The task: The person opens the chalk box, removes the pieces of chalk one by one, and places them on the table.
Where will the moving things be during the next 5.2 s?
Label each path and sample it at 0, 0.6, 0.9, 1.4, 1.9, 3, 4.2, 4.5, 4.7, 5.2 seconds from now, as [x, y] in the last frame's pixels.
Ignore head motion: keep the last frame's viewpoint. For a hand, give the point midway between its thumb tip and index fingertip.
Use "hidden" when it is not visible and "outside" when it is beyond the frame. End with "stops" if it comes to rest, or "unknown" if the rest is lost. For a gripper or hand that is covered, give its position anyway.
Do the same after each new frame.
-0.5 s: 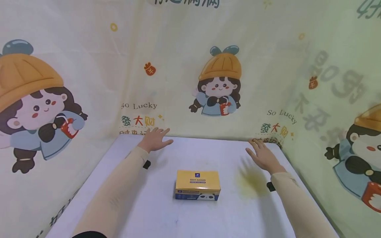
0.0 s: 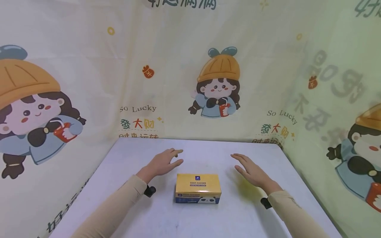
left hand: [182, 158] [182, 191] [182, 192] [185, 191] [188, 189] [188, 165] [191, 178] [185, 175] [183, 176] [180, 177]
right hand: [233, 162] [220, 187] [215, 192] [215, 190] [216, 188] [222, 185] [232, 176] [234, 179] [231, 181] [222, 186]

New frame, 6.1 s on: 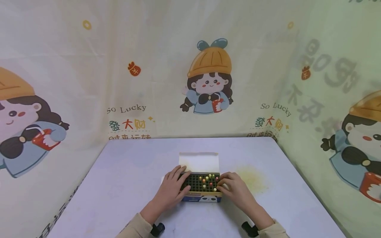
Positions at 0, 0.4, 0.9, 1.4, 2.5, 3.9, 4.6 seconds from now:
right hand: [217, 191] [217, 190] [217, 189] [217, 188] [217, 187] [218, 186] [220, 179]

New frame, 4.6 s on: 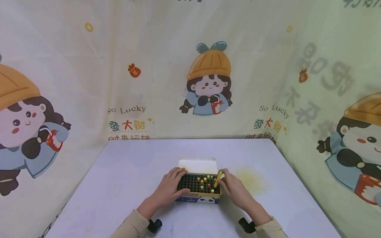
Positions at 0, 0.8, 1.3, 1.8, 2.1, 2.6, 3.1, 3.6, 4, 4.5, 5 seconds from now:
yellow chalk stick: [218, 179] [238, 172] [243, 178] [246, 184] [249, 184] [253, 183] [256, 183] [258, 183] stops
right hand: [218, 179] [236, 169] [240, 175] [246, 185] [249, 184] [253, 184] [256, 183] [259, 183] stops

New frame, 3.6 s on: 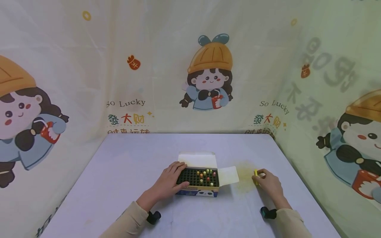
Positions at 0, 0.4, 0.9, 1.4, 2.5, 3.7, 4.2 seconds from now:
right hand: [257, 177] [258, 178] [257, 178] [258, 176] [248, 158] [225, 159] [220, 167]

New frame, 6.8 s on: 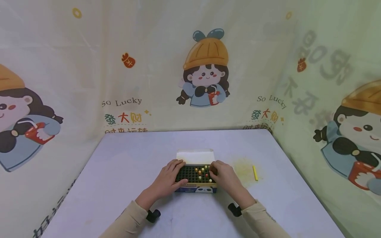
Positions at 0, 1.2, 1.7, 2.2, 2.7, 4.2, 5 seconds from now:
pink chalk stick: [212, 170] [213, 166] [215, 163] [218, 159] [220, 159] [232, 160] [236, 162]
right hand: [210, 175] [211, 169] [212, 166] [215, 159] [216, 159] [230, 161] [235, 162]

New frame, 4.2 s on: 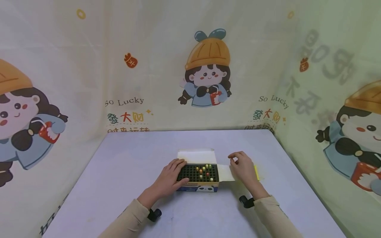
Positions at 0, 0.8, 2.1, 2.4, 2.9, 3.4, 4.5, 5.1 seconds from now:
pink chalk stick: [233, 160] [237, 162] [247, 164] [249, 164] [249, 165] [249, 164] hidden [254, 171]
right hand: [231, 161] [236, 161] [249, 164] [251, 165] [252, 167] [252, 165] [227, 147] [208, 171]

